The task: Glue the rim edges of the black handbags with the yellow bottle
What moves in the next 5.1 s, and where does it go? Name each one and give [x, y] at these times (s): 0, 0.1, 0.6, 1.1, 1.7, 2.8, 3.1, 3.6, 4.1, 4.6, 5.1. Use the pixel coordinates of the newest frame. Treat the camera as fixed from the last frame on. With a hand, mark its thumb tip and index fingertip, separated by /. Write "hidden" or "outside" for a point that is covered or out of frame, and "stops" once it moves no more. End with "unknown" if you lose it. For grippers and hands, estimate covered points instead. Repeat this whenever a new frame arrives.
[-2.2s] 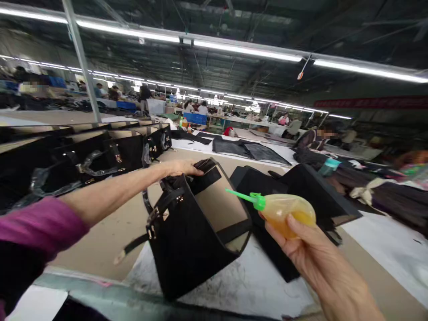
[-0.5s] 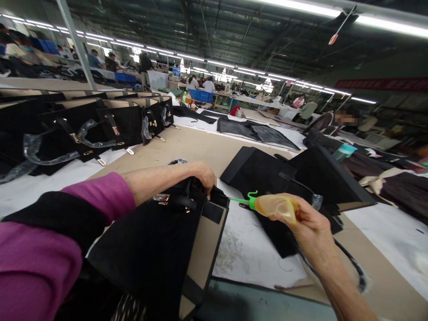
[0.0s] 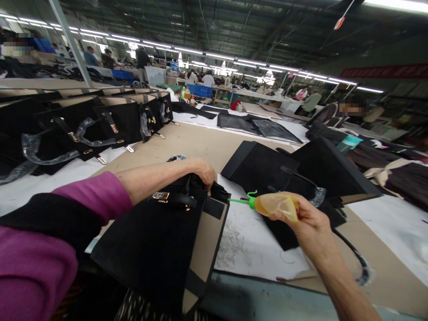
yellow glue bottle with green nozzle: [276, 206] [275, 204] [270, 223] [265, 250] [257, 279] [235, 211] [234, 213] [231, 220] [230, 226] [229, 233] [227, 246]
black handbag with tan interior: [164, 241] [166, 239] [166, 240] [168, 240] [172, 237] [170, 211] [169, 202] [156, 214] [148, 230] [145, 235] [143, 235]
right hand: [274, 213]/[277, 197] [274, 210]/[278, 196] [268, 227]/[269, 215] [264, 254]/[263, 242] [255, 288]/[252, 267] [233, 214]/[237, 204] [233, 216]/[235, 206] [230, 224]/[231, 214] [229, 229]/[231, 218] [228, 236]/[227, 224] [224, 251]/[222, 237]

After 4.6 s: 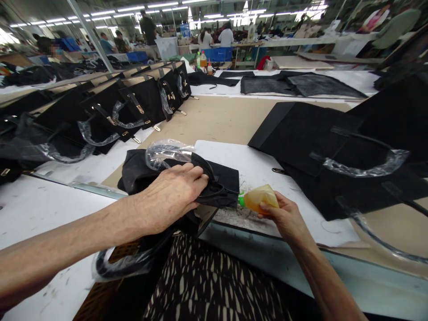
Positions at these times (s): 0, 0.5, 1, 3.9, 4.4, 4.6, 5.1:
yellow glue bottle with green nozzle: [260, 200] [260, 210] [258, 224] hidden hidden hidden outside
black handbag with tan interior: [181, 196] [179, 196] [176, 196] hidden hidden [190, 181] [216, 175]
right hand: [259, 202]/[258, 192] [257, 214]/[254, 203] [255, 230]/[252, 217] unknown

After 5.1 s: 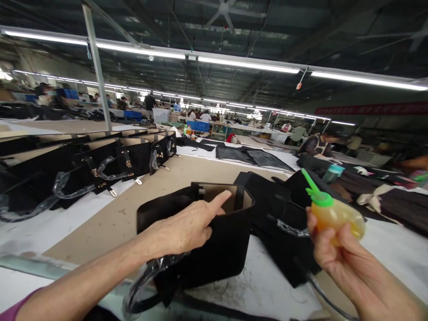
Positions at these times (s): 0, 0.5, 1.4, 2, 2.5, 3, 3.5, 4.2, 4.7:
yellow glue bottle with green nozzle: [336, 219] [260, 186] [279, 190] [305, 216] [293, 221] [295, 217] [291, 223] [288, 231] [284, 251]
black handbag with tan interior: [201, 236] [214, 239] [223, 238] [207, 235] [202, 241] [197, 246] [197, 250] stops
left hand: [204, 231]/[227, 196] [209, 210]/[201, 193] [207, 199]/[207, 194] [210, 185]/[218, 185] unknown
right hand: [334, 222]/[324, 211] [261, 187]/[258, 179] [274, 193]/[271, 182] [295, 222]/[297, 207] [289, 226]/[289, 213] [290, 220]/[294, 207] [287, 226]/[292, 214] [286, 236]/[289, 223] [285, 256]/[284, 243]

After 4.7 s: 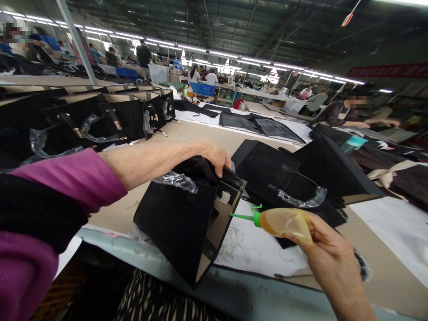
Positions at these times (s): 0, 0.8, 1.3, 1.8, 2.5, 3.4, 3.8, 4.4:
yellow glue bottle with green nozzle: [285, 224] [268, 240] [259, 252] [259, 232] [238, 216] [237, 235] [238, 242] [243, 266]
black handbag with tan interior: [189, 217] [191, 213] [193, 213] [181, 201] [158, 220] [150, 231] [146, 238] [146, 237]
left hand: [218, 177]/[224, 181] [218, 178]/[224, 183] [218, 179]/[223, 184] [200, 167]/[205, 175] [175, 192]/[188, 193] [173, 199]/[186, 198] stops
right hand: [285, 229]/[287, 216] [272, 245]/[268, 231] [260, 256]/[259, 244] [259, 233]/[259, 223] [236, 218]/[237, 208] [236, 236]/[236, 227] [237, 244]/[235, 234] [239, 273]/[235, 260]

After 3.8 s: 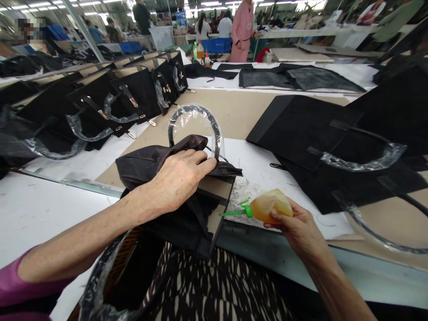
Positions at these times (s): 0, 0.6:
yellow glue bottle with green nozzle: [270, 207] [279, 229]
right hand: [269, 208]/[266, 199] [275, 235]/[269, 222]

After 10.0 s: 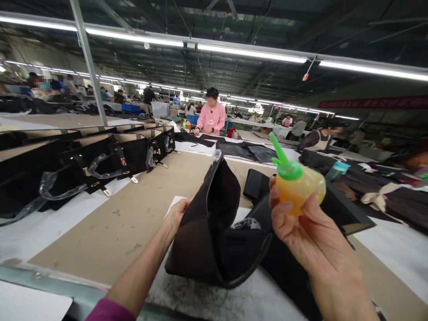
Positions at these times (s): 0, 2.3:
yellow glue bottle with green nozzle: [299, 188] [214, 192]
right hand: [294, 185]/[286, 176] [212, 189]/[213, 183]

